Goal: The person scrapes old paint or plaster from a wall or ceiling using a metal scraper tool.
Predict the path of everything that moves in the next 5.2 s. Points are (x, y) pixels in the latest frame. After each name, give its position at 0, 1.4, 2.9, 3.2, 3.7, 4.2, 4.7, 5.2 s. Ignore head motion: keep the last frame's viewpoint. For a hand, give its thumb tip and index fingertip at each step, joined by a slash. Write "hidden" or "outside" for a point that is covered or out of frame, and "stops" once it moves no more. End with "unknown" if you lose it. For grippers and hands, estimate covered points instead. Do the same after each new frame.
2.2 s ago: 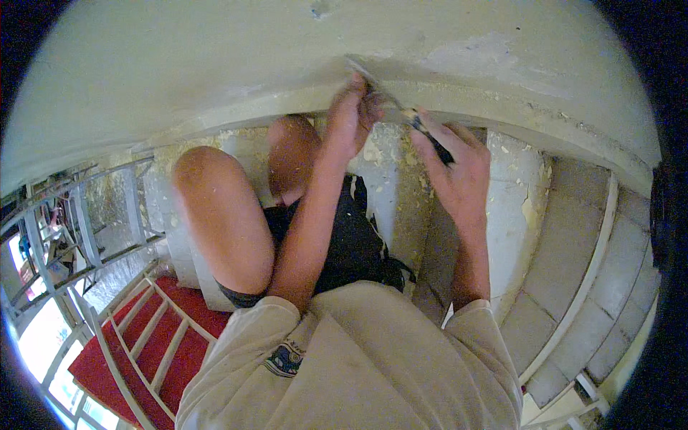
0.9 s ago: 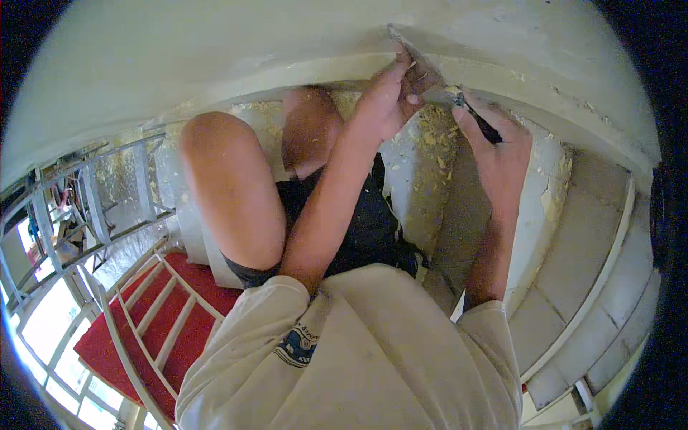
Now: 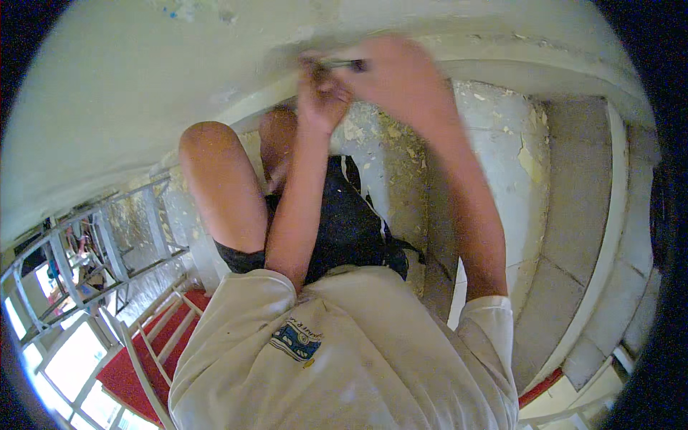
metal scraper with dark handle: (335, 63) (331, 91) (336, 94) (337, 97) (341, 89) (338, 93) (345, 103) (274, 102)
left hand: (302, 63)/(322, 59) (314, 61)/(322, 68) (327, 62)/(329, 71) (330, 62)/(330, 73) (332, 55)/(334, 69) (331, 61)/(328, 71) (296, 95)/(309, 96) (247, 141)/(262, 147)
right hand: (341, 77)/(353, 69) (335, 107)/(340, 116) (338, 106)/(333, 116) (338, 110)/(334, 120) (344, 105)/(338, 114) (342, 104)/(335, 114) (345, 115)/(333, 115) (292, 80)/(282, 75)

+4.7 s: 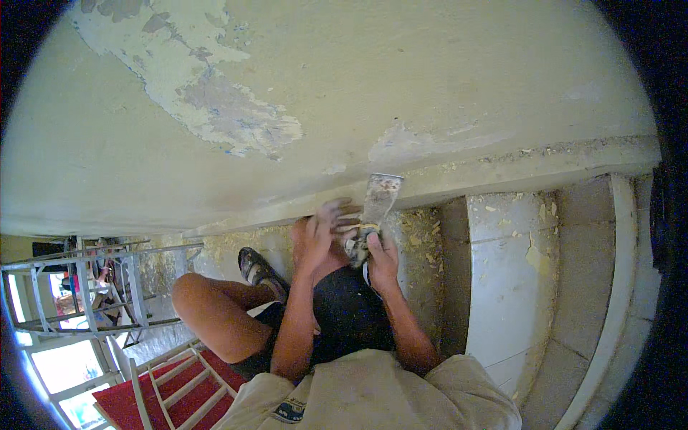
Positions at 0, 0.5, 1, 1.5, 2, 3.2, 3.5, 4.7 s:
metal scraper with dark handle: (372, 218) (310, 217) (304, 214) (304, 212) (295, 219) (307, 211) (308, 212) (325, 214)
left hand: (329, 208)/(341, 207) (285, 250)/(296, 252) (287, 243)/(285, 230) (286, 236)/(285, 227) (281, 242)/(282, 235) (283, 235)/(280, 225) (284, 235)/(281, 226) (317, 231)/(315, 236)
right hand: (371, 230)/(361, 228) (327, 199)/(317, 190) (339, 183)/(329, 179) (340, 183)/(332, 182) (331, 186)/(321, 186) (343, 180)/(332, 180) (341, 180)/(328, 183) (348, 182)/(339, 178)

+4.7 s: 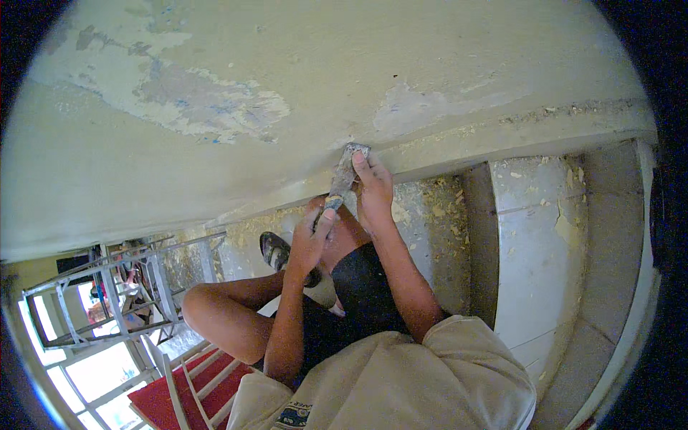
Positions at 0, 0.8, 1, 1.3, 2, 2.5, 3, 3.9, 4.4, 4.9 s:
metal scraper with dark handle: (338, 191) (345, 188) (343, 190) (341, 189) (349, 186) (347, 191) (345, 184) (358, 190) (365, 189) (367, 180)
left hand: (331, 210)/(330, 215) (341, 203)/(340, 210) (337, 204)/(336, 211) (337, 201)/(336, 208) (343, 203)/(345, 211) (342, 208)/(343, 217) (338, 199)/(335, 205) (353, 203)/(358, 214) (360, 202)/(373, 217) (366, 198)/(372, 209)
right hand: (358, 155)/(349, 152) (365, 155)/(360, 152) (362, 155)/(354, 155) (361, 154)/(356, 153) (365, 151)/(356, 151) (361, 157)/(354, 159) (375, 146)/(366, 142) (371, 150)/(362, 152) (375, 150)/(369, 153) (371, 142)/(367, 144)

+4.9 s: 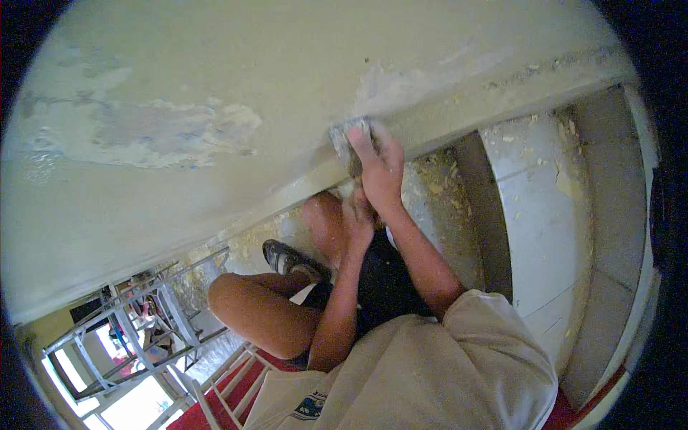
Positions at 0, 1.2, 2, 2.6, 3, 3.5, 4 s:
left hand: (359, 190)/(368, 198) (355, 191)/(366, 193) (351, 193)/(343, 192) (350, 190)/(339, 188) (344, 185)/(341, 185) (347, 183)/(341, 181) (365, 184)/(362, 183)
right hand: (353, 133)/(349, 136) (346, 145)/(341, 153) (345, 141)/(337, 146) (345, 141)/(339, 146) (359, 127)/(350, 131) (362, 120)/(349, 123) (362, 124)/(357, 127)

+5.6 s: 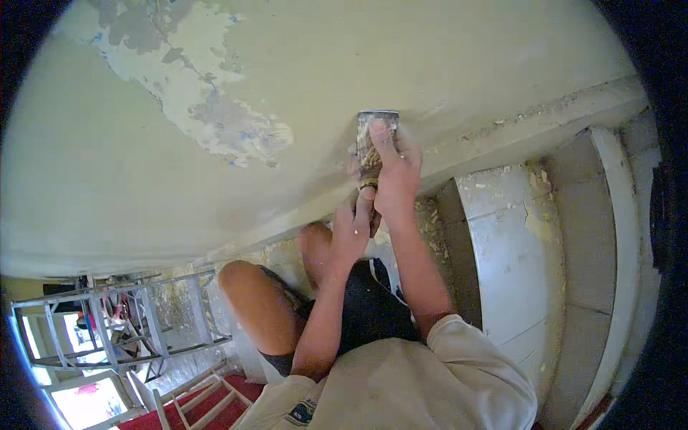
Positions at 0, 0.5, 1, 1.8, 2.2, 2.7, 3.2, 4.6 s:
metal scraper with dark handle: (370, 175) (397, 185) (438, 187) (428, 169) (431, 173) (425, 176) stops
left hand: (372, 192)/(374, 206) (396, 194)/(397, 198) (386, 180)/(406, 174) (389, 143)/(406, 146) (388, 145)/(401, 149) (384, 148)/(402, 155) (379, 153)/(395, 154) (379, 154)/(398, 154)
right hand: (381, 132)/(370, 140) (403, 178)/(411, 163) (452, 207)/(461, 189) (442, 185)/(449, 176) (442, 186)/(447, 181) (440, 191)/(447, 183) (434, 188)/(439, 180) (437, 187)/(444, 175)

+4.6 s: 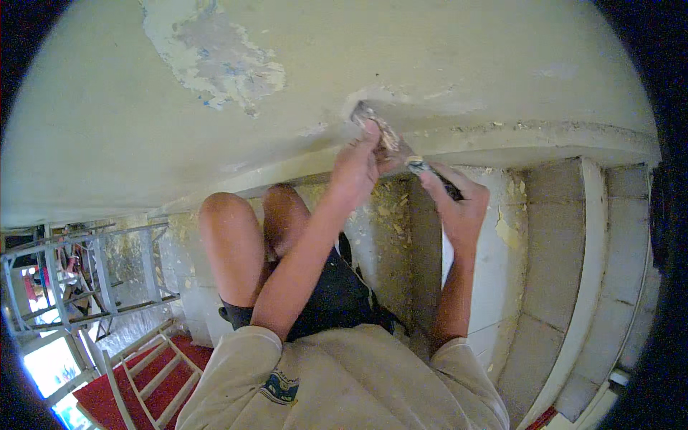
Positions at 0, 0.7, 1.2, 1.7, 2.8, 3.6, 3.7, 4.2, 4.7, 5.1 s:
metal scraper with dark handle: (409, 158) (365, 154) (321, 171) (362, 148) (492, 176) (435, 140) (433, 146) (441, 147) (411, 140) (415, 134)
left hand: (369, 123)/(387, 128) (320, 119)/(339, 122) (275, 138)/(283, 141) (331, 270)/(335, 249) (332, 172)/(314, 139) (464, 130)/(452, 136) (462, 131)/(453, 142) (468, 131)/(455, 150) (375, 192)/(363, 176) (388, 182)/(379, 142)
right hand: (426, 171)/(433, 160) (377, 175)/(385, 162) (330, 196)/(336, 194) (356, 187)/(356, 175) (477, 185)/(473, 184) (431, 161)/(418, 158) (428, 164)/(415, 163) (431, 169)/(409, 171) (426, 149)/(399, 142) (442, 122)/(426, 115)

